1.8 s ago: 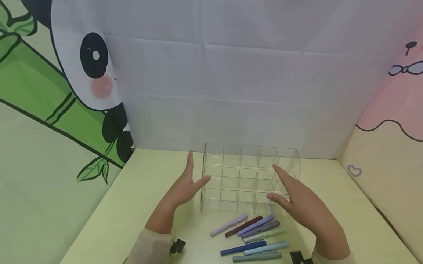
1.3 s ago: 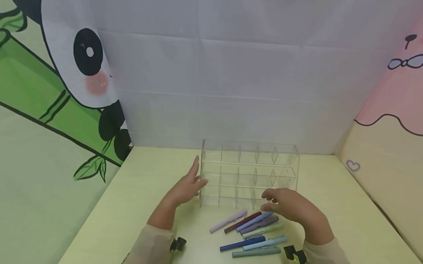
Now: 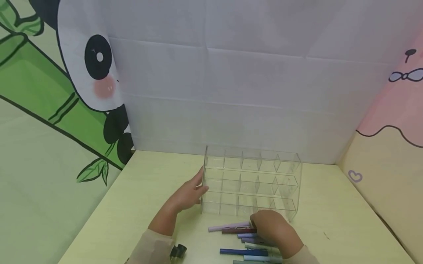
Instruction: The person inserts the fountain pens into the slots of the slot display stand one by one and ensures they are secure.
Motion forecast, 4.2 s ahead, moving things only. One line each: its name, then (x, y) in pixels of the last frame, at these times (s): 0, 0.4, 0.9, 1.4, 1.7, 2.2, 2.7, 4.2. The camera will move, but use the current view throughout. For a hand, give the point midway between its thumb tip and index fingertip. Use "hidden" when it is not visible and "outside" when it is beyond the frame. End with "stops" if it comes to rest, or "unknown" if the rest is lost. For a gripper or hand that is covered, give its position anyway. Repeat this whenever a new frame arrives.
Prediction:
dark red fountain pen: (241, 231) (240, 228) (252, 218) (248, 215) (242, 217) (243, 217) (253, 202) (247, 149)
right hand: (250, 228) (251, 227) (247, 210) (244, 210) (235, 210) (233, 211) (248, 182) (252, 138)

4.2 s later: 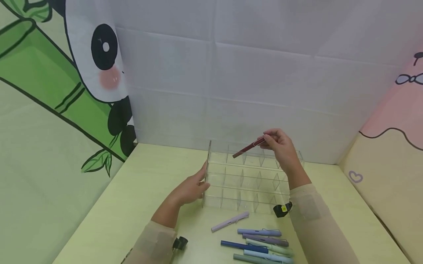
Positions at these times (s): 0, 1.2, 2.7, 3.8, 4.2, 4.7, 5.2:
dark red fountain pen: (252, 146) (245, 150) stops
pale lilac fountain pen: (230, 221) (230, 221) (230, 221) (229, 224) (233, 221) (239, 220) (245, 215)
right hand: (258, 135) (250, 141) (259, 134) (235, 218) (241, 222) (249, 221) (247, 213)

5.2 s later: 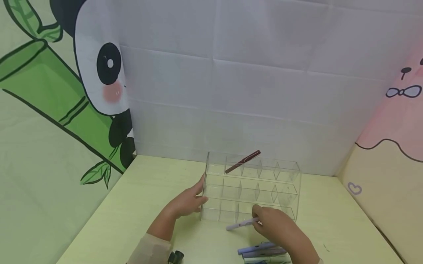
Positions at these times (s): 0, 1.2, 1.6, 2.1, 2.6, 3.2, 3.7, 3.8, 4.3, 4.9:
pale lilac fountain pen: (245, 224) (243, 216) (242, 217) (262, 195) (276, 157) (277, 153) (268, 158) (268, 158) (263, 161) (260, 161)
right hand: (247, 222) (236, 207) (234, 206) (260, 178) (277, 141) (280, 140) (272, 145) (271, 145) (266, 150) (263, 150)

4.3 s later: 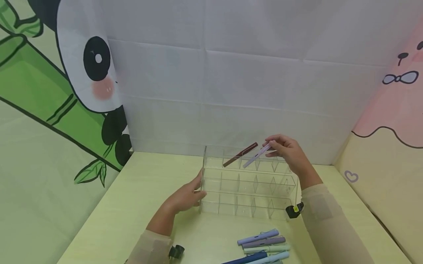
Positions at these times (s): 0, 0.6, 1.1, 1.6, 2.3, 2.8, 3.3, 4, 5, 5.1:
periwinkle blue fountain pen: (258, 237) (258, 237) (258, 237) (258, 237) (258, 237) (258, 237) (256, 237) (257, 229) (262, 211) (260, 210)
right hand: (261, 142) (259, 143) (259, 145) (262, 142) (268, 189) (263, 226) (265, 231) (267, 232) (257, 203) (255, 202)

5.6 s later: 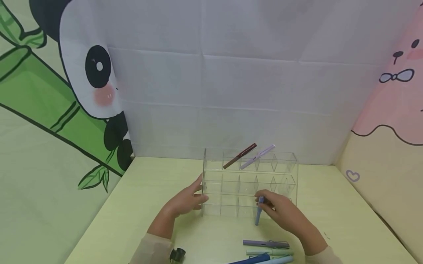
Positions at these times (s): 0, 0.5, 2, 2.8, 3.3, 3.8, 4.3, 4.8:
periwinkle blue fountain pen: (259, 210) (260, 210) (276, 186) (283, 151) (288, 148) (290, 146) (287, 148) (281, 151)
right hand: (250, 202) (252, 200) (276, 167) (284, 133) (293, 132) (297, 134) (293, 134) (288, 136)

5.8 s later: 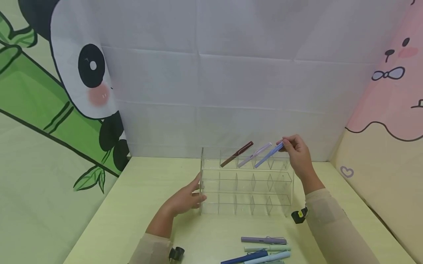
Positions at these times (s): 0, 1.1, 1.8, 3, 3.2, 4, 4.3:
dusky purple fountain pen: (264, 241) (264, 241) (264, 241) (262, 240) (261, 235) (260, 203) (259, 204)
right hand: (277, 141) (282, 148) (299, 156) (266, 237) (265, 236) (255, 202) (253, 200)

